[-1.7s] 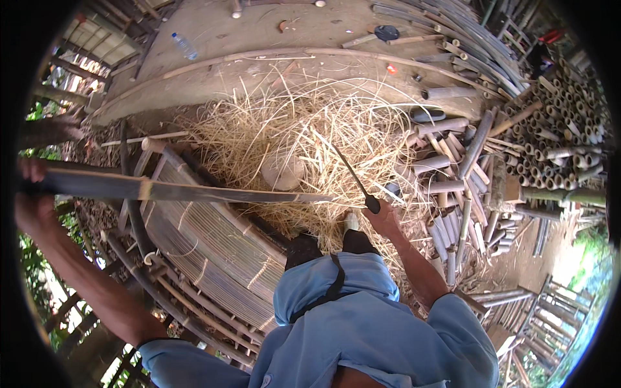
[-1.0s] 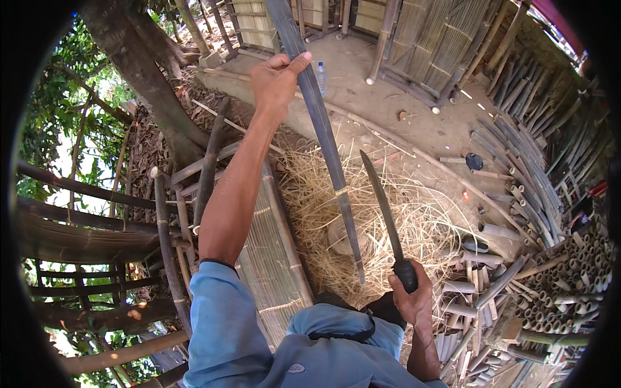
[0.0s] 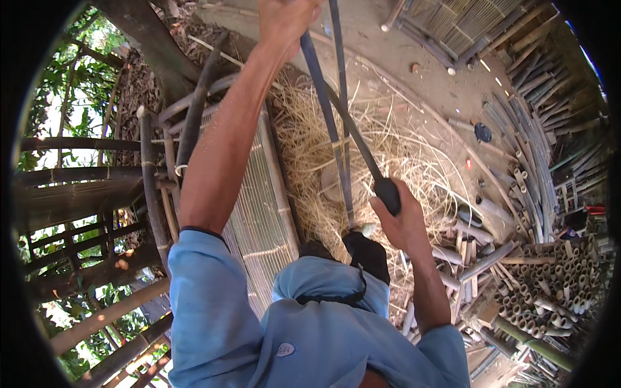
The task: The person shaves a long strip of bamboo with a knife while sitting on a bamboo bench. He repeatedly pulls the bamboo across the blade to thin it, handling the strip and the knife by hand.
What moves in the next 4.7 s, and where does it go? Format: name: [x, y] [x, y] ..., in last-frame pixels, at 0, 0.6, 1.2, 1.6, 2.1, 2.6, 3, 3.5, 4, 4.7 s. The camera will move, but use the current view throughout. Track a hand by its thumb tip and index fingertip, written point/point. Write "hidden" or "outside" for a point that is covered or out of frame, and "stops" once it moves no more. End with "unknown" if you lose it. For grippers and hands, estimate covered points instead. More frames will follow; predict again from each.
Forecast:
machete with black handle: [362, 147] [358, 149] [369, 170] [374, 179] [366, 209] [361, 219] [365, 230] [365, 233] [362, 235] [419, 169]
long bamboo strip: [321, 92] [360, 107] [369, 122] [367, 119] [370, 118] [366, 120] [367, 123] [364, 122] [348, 122] outside
dark bamboo strip: [342, 78] [367, 100] [380, 118] [380, 116] [387, 119] [380, 120] [382, 124] [376, 124] [359, 123] [442, 13]
left hand: outside [368, 81]/[360, 81] [388, 69]/[382, 74] [391, 64]/[385, 65] [398, 65]/[389, 69] [395, 67]/[384, 78] [391, 69]/[382, 79] [393, 70]/[381, 79] [362, 75]/[353, 81] [446, 169]/[447, 169]
right hand: [375, 200]/[387, 181] [372, 184]/[377, 178] [380, 195]/[382, 189] [380, 199]/[385, 191] [362, 214]/[366, 213] [365, 225]/[370, 219] [366, 238]/[369, 237] [363, 243]/[367, 245] [363, 249]/[370, 247] [385, 213]/[401, 208]

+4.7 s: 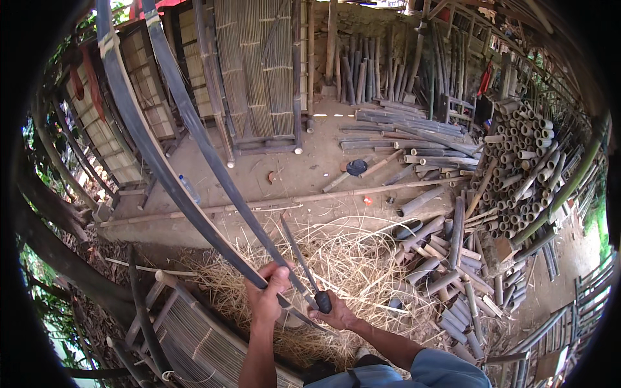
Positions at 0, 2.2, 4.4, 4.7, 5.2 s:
machete with black handle: [304, 265] [342, 300] [330, 386] outside [275, 377]
long bamboo strip: [170, 184] outside hidden outside outside
dark bamboo strip: [209, 155] [284, 344] stops
right hand: [308, 315]/[321, 298] [369, 335]/[374, 323] outside/[368, 367] outside/[344, 375] [317, 380]/[312, 364]

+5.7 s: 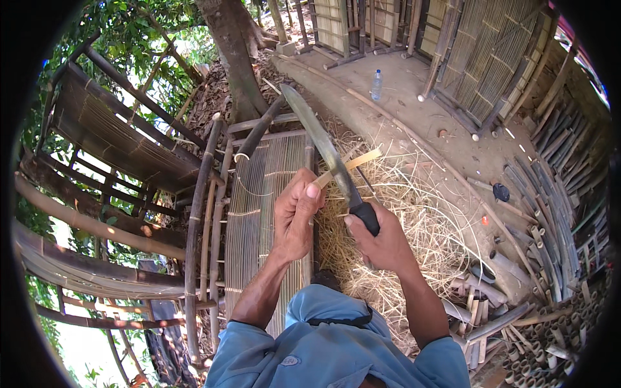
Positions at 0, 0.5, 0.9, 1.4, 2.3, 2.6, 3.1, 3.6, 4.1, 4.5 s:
machete with black handle: [330, 155] [330, 146] [338, 124] [346, 143] [451, 118] [468, 66] [448, 91] [398, 138] [323, 166] [306, 169]
long bamboo strip: [325, 178] [330, 177] [338, 179] [349, 177] [505, 132] [470, 82] [463, 96] [448, 45] [356, 70] [311, 121]
left hand: [311, 185]/[316, 207] [321, 188]/[321, 211] [328, 188]/[327, 211] [342, 185]/[339, 208] unknown
right hand: [346, 225]/[353, 217] [349, 214]/[359, 202] [357, 225]/[379, 200] [367, 210]/[382, 194] [448, 168]/[465, 140] [476, 130]/[483, 111] [457, 129]/[468, 116] [406, 159]/[414, 158] [333, 196]/[345, 200] [311, 192]/[325, 188]

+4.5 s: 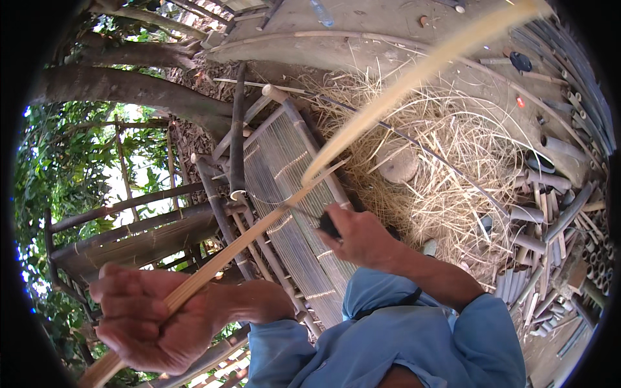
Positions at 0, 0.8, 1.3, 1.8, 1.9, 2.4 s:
machete with black handle: [296, 210] [336, 174] [334, 168] [340, 176] [338, 179] [366, 208]
long bamboo strip: [233, 248] [265, 197] [315, 166] [331, 189] [330, 198] [323, 247]
left hand: [104, 338]/[150, 338] [85, 313]/[115, 301] [253, 203]/[261, 189] [281, 258]/[286, 234] unknown
right hand: [318, 235]/[332, 216] [349, 192]/[356, 184] [352, 183]/[359, 175] [355, 197]/[363, 190] [355, 202]/[363, 194] [379, 236]/[389, 230]

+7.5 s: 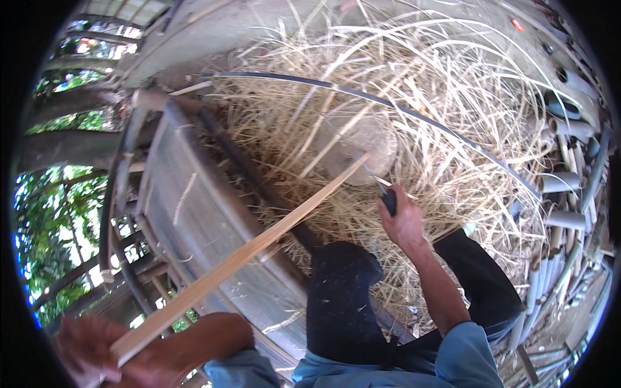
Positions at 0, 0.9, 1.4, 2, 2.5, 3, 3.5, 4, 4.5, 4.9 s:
machete with black handle: [369, 173] [227, 335] [273, 285] [377, 185] [344, 215] [266, 321] [266, 263] [323, 211] [388, 175] [275, 283]
long bamboo strip: hidden outside [218, 365] [228, 277] [201, 362] [219, 386] [216, 362] [220, 338] [220, 305] [218, 359]
right hand: [382, 201]/[391, 189] [313, 347]/[316, 341] [324, 297]/[335, 293] [384, 214]/[387, 206] [363, 267]/[373, 257] [307, 345]/[313, 336] [315, 317]/[323, 308] [344, 263]/[354, 260] [397, 204]/[402, 195] [327, 309]/[330, 303]

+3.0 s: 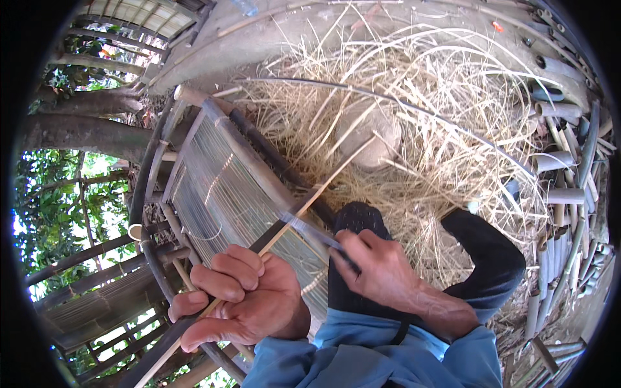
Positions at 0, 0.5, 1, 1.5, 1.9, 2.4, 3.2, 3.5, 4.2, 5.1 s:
machete with black handle: [306, 230] [307, 189] [347, 164] [396, 159] [311, 210] [387, 170] [302, 212] [317, 208] [399, 163] [320, 176]
long bamboo strip: [272, 236] [271, 223] [275, 211] [273, 202] [275, 216] [294, 198] [284, 234] [281, 233] [279, 199] [279, 220]
left hand: [192, 355]/[192, 303] [181, 346]/[186, 295] [168, 332]/[196, 296] [149, 316]/[171, 283] [166, 328]/[178, 288] [161, 324]/[178, 291] [191, 357]/[208, 309] [190, 357]/[208, 312] [151, 321]/[177, 283] [181, 347]/[194, 302]
right hand: [338, 256]/[345, 242] [344, 240]/[351, 227] [364, 207]/[373, 203] [405, 183]/[409, 175] [354, 236]/[356, 226] [391, 183]/[393, 177] [346, 256]/[352, 241] [355, 243]/[366, 238] [402, 183]/[404, 176] [358, 220]/[365, 215]

